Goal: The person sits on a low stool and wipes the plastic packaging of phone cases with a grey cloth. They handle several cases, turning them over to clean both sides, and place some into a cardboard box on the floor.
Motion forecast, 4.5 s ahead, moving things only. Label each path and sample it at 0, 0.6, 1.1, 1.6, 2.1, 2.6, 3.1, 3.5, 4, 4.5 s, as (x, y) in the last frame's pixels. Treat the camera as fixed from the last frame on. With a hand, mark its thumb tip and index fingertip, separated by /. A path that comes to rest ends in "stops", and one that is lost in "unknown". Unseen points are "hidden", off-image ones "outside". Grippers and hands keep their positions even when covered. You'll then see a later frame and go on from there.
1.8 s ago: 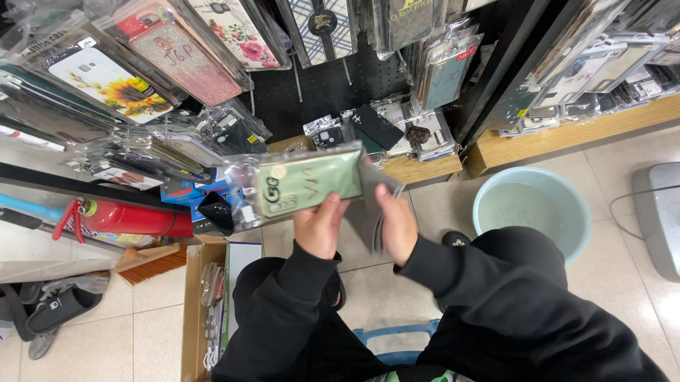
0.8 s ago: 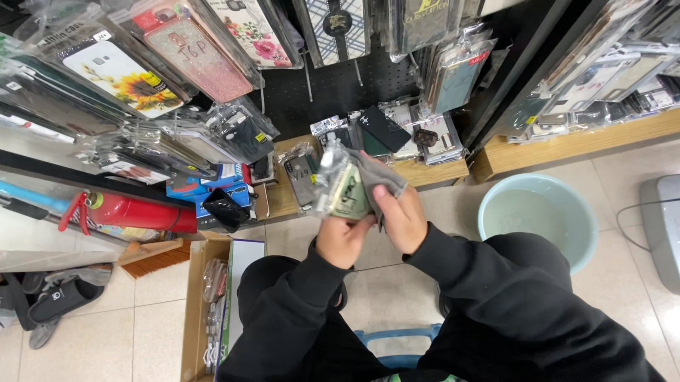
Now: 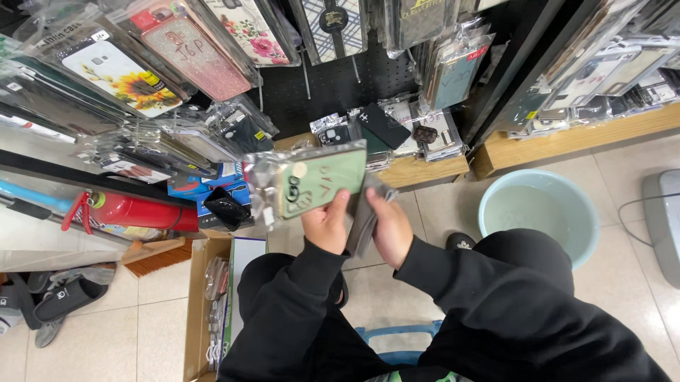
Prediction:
green phone case in clear plastic packaging: (310, 181) (293, 165) (351, 197) (365, 210) (359, 212) (353, 213) (361, 216) (359, 218) (335, 184) (326, 168)
grey cloth: (368, 212) (358, 194) (354, 178) (411, 160) (365, 188) (392, 189) (367, 181) (389, 184) (382, 201) (345, 224)
left hand: (346, 191)/(335, 172) (282, 173)/(292, 155) (321, 189)/(352, 163) (350, 206)/(354, 208) (353, 217)/(345, 168) (349, 219)/(338, 173) (362, 233)/(366, 191) (353, 239)/(349, 184) (329, 193)/(308, 165) (297, 176)/(346, 166)
right hand: (366, 182)/(358, 185) (355, 249)/(326, 201) (337, 220)/(326, 180) (420, 131)/(394, 122) (363, 211)/(345, 172) (391, 164)/(369, 159) (356, 222)/(335, 180) (382, 169)/(379, 187) (394, 166)/(375, 167) (324, 272)/(307, 226)

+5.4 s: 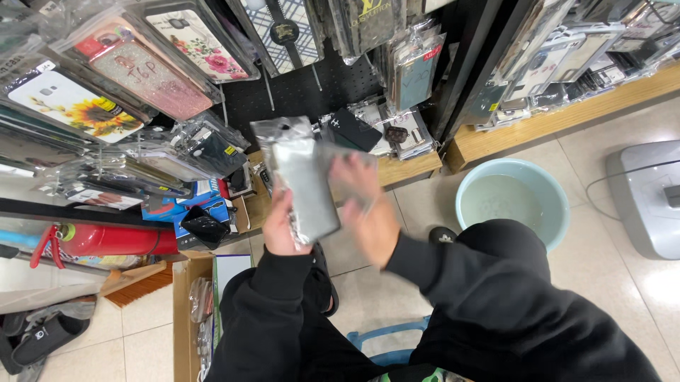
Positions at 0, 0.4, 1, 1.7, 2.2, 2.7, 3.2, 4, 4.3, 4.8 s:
green phone case in clear plastic packaging: (299, 181) (319, 197) (295, 180) (338, 196) (311, 174) (358, 214) (285, 172) (361, 224) (314, 191) (307, 181)
grey cloth: (351, 175) (324, 186) (351, 157) (368, 151) (319, 207) (353, 148) (300, 228) (347, 154) (350, 172) (308, 216)
left hand: (290, 190)/(288, 158) (289, 201)/(318, 179) (293, 195)/(265, 147) (320, 211)/(312, 164) (268, 203)/(293, 162) (359, 229)/(346, 178) (236, 190)/(260, 147) (362, 230)/(349, 183) (293, 197)/(291, 158) (276, 207)/(273, 173)
right hand: (349, 204)/(335, 169) (310, 229)/(302, 181) (364, 156)/(335, 136) (376, 132)/(363, 121) (304, 246)/(294, 192) (365, 141)/(354, 130) (299, 262)/(280, 219) (357, 140)/(335, 133) (360, 164)/(324, 140) (311, 240)/(293, 198)

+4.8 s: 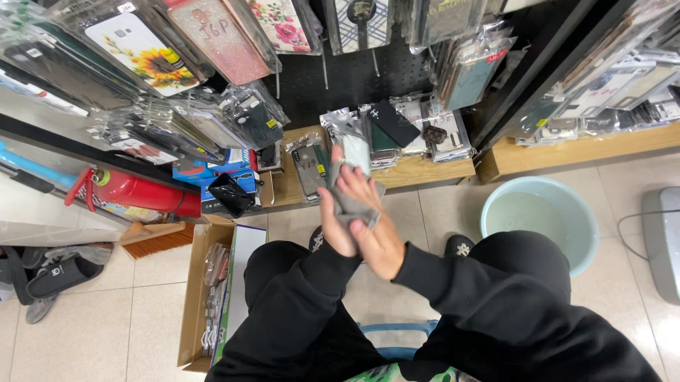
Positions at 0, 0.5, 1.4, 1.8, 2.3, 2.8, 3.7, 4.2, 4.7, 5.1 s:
green phone case in clear plastic packaging: (353, 164) (383, 213) (366, 213) (356, 196) (362, 229) (349, 202) (330, 191) (333, 204) (345, 220) (339, 217)
grey cloth: (353, 198) (401, 162) (384, 177) (402, 156) (366, 188) (350, 159) (363, 153) (375, 138) (323, 169) (333, 165)
left hand: (320, 185)/(319, 152) (389, 229)/(374, 162) (368, 210)/(365, 173) (369, 207)/(360, 161) (369, 231)/(373, 208) (363, 200)/(365, 162) (330, 191)/(321, 142) (332, 198)/(319, 148) (339, 213)/(334, 172) (334, 211)/(321, 153)
right hand: (353, 222)/(339, 179) (423, 165)/(383, 138) (396, 204)/(367, 174) (411, 156)/(375, 145) (349, 227)/(340, 185) (333, 210)/(313, 182) (369, 131)/(361, 152) (386, 121)/(375, 109) (334, 208)/(311, 171) (345, 197)/(323, 171)

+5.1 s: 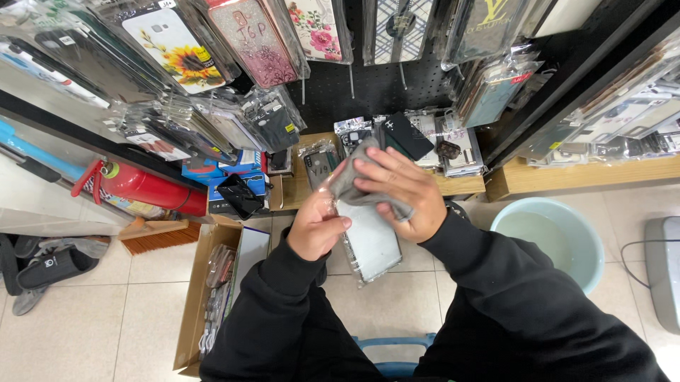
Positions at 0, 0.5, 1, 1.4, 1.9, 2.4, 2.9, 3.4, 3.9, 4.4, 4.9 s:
green phone case in clear plastic packaging: (365, 230) (360, 204) (369, 216) (370, 210) (371, 232) (367, 233) (359, 199) (382, 213) (374, 226) (374, 237) (370, 243)
grey cloth: (367, 178) (373, 183) (377, 166) (396, 166) (366, 183) (374, 185) (397, 169) (392, 158) (367, 186) (370, 198) (373, 200)
left hand: (360, 224)/(351, 165) (356, 201)/(347, 149) (364, 219)/(360, 166) (361, 215)/(358, 159) (365, 227)/(364, 180) (358, 221)/(351, 182) (349, 207)/(344, 151) (367, 229)/(374, 166) (368, 220)/(370, 169) (363, 233)/(366, 191) (367, 234)/(371, 191)
right hand: (378, 212)/(354, 183) (372, 196)/(355, 176) (372, 168)/(367, 142) (402, 147)/(392, 141) (376, 211)/(353, 184) (383, 201)/(363, 183) (390, 164)/(376, 146) (385, 158)/(379, 142) (361, 225)/(340, 185) (363, 239)/(337, 208) (364, 244)/(338, 213)

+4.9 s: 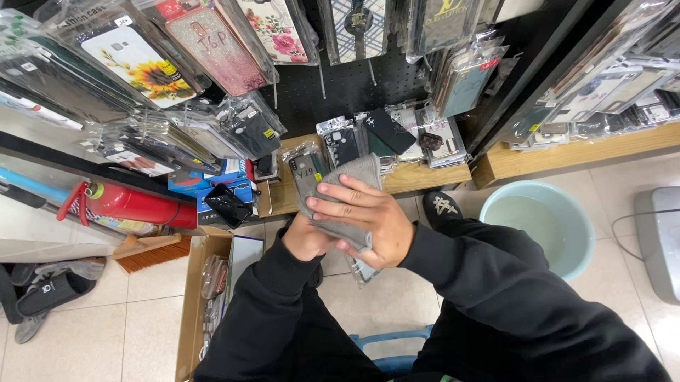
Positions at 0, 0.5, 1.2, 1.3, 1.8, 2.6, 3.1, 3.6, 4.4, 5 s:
green phone case in clear plastic packaging: (351, 242) (353, 235) (292, 191) (287, 190) (348, 218) (342, 201) (360, 215) (337, 217) (317, 180) (335, 165)
grey cloth: (345, 199) (376, 185) (374, 193) (345, 223) (367, 174) (333, 197) (382, 149) (355, 176) (357, 191) (331, 207)
left hand: (347, 234)/(347, 190) (335, 231)/(337, 170) (268, 171)/(264, 149) (259, 163)/(262, 146) (340, 202)/(341, 170) (296, 190)/(326, 163) (364, 215)/(359, 168) (330, 222)/(333, 201) (300, 163)/(317, 161) (284, 210)/(287, 171)
right hand: (338, 244)/(312, 215) (379, 184)/(356, 165) (374, 214)/(339, 176) (344, 246)/(329, 213) (365, 177)/(350, 150) (321, 227)/(308, 178) (385, 128)/(372, 113) (358, 193)/(340, 160) (372, 159)/(351, 160) (323, 230)/(313, 179)

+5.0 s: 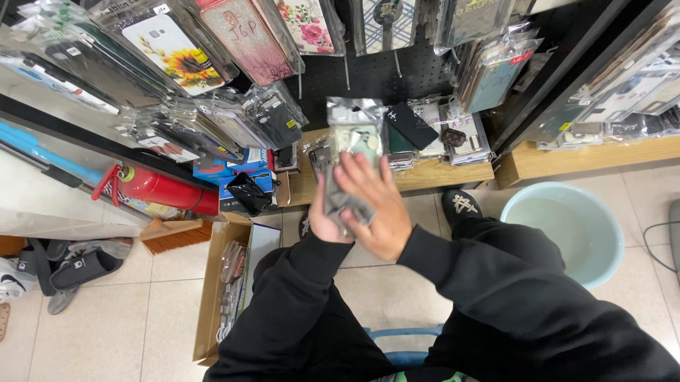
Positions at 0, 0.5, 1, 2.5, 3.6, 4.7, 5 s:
green phone case in clear plastic packaging: (355, 156) (372, 189) (369, 202) (329, 170) (322, 164) (162, 265) (206, 259)
grey cloth: (351, 196) (415, 141) (395, 154) (354, 196) (402, 179) (500, 188) (516, 190)
left hand: (303, 198)/(307, 161) (366, 205)/(361, 164) (369, 218)/(364, 169) (293, 162)/(328, 139) (345, 180)/(322, 152) (172, 275)/(172, 272) (208, 272)/(203, 271)
right hand: (342, 219)/(334, 168) (427, 113)/(418, 126) (389, 157)/(376, 141) (338, 248)/(320, 210) (413, 134)/(397, 147) unknown

